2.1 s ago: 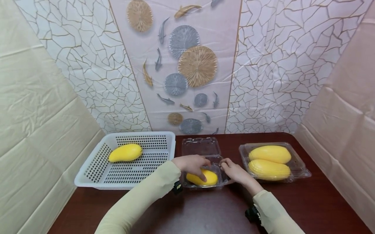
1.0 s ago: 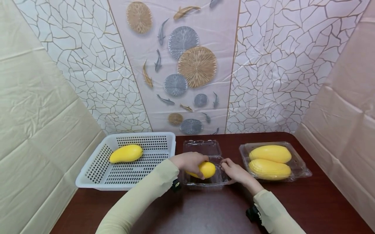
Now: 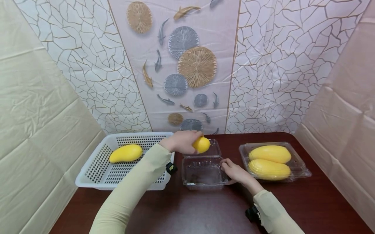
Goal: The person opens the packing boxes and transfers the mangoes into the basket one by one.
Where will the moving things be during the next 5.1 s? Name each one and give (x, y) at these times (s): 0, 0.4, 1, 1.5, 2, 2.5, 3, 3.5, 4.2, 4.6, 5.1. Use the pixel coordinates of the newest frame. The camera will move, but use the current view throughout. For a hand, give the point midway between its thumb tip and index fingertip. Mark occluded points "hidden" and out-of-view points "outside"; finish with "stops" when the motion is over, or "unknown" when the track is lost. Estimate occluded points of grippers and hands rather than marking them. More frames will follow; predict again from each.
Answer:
small orange-yellow mango: (199, 145) (184, 136) (161, 140) (159, 145) (157, 151) stops
left hand: (205, 145) (189, 137) (166, 141) (163, 147) (164, 151) (165, 152) (164, 151) (163, 149) (166, 145) (173, 140) (175, 147)

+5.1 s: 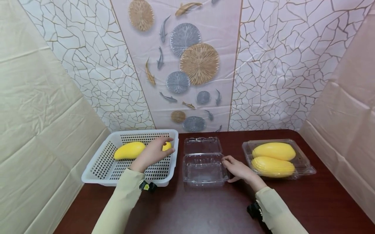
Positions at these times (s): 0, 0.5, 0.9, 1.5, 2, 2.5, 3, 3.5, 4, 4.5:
small clear clamshell box: (205, 162) (203, 162) (203, 162) (199, 161) (196, 161) (196, 159) stops
left hand: (178, 144) (194, 161) (198, 167) (193, 171) (192, 172) (199, 169) (212, 160) (231, 155) (248, 158) (255, 162)
right hand: (226, 160) (224, 161) (224, 161) (219, 161) (216, 161) (217, 157) (229, 146) (266, 137) (309, 144) (306, 154)

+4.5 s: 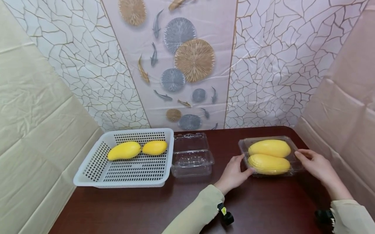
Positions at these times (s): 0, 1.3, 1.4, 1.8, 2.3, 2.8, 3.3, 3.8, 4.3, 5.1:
large clear clamshell box: (272, 156) (253, 160) stops
large yellow mango: (269, 164) (254, 168) (254, 168) (245, 166) stops
large yellow mango: (270, 148) (253, 152) stops
left hand: (252, 160) (235, 168) stops
right hand: (302, 150) (281, 156) (280, 155) (280, 156) (278, 154) (259, 159) (242, 167) (238, 167) stops

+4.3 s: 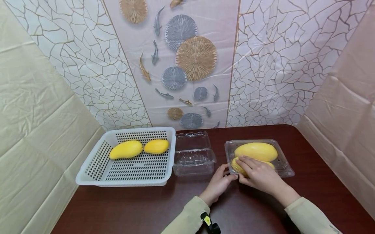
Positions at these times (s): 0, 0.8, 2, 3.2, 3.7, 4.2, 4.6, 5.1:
right hand: (241, 165) (241, 165) (261, 163) (277, 162) (282, 162) stops

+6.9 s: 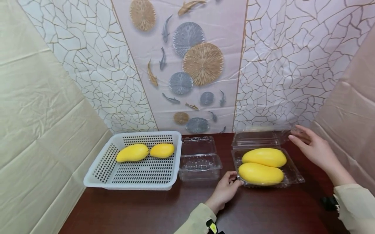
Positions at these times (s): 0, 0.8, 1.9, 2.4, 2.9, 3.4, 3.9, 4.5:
left hand: (244, 176) (244, 175) (244, 176) (244, 175) (243, 175) (244, 175) (242, 172) (252, 167)
right hand: (294, 130) (284, 135) (281, 143) (286, 146) (289, 157) (287, 164) stops

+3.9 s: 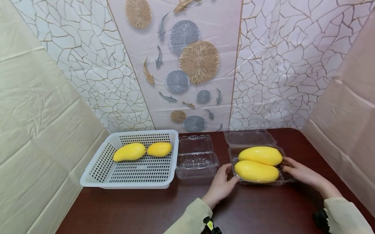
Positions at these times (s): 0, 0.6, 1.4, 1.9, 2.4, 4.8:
large yellow mango: (257, 171) (258, 171) (263, 171) (265, 172) (265, 171) (264, 156)
left hand: (239, 169) (248, 164) (260, 169) (263, 170) (262, 169) (260, 154)

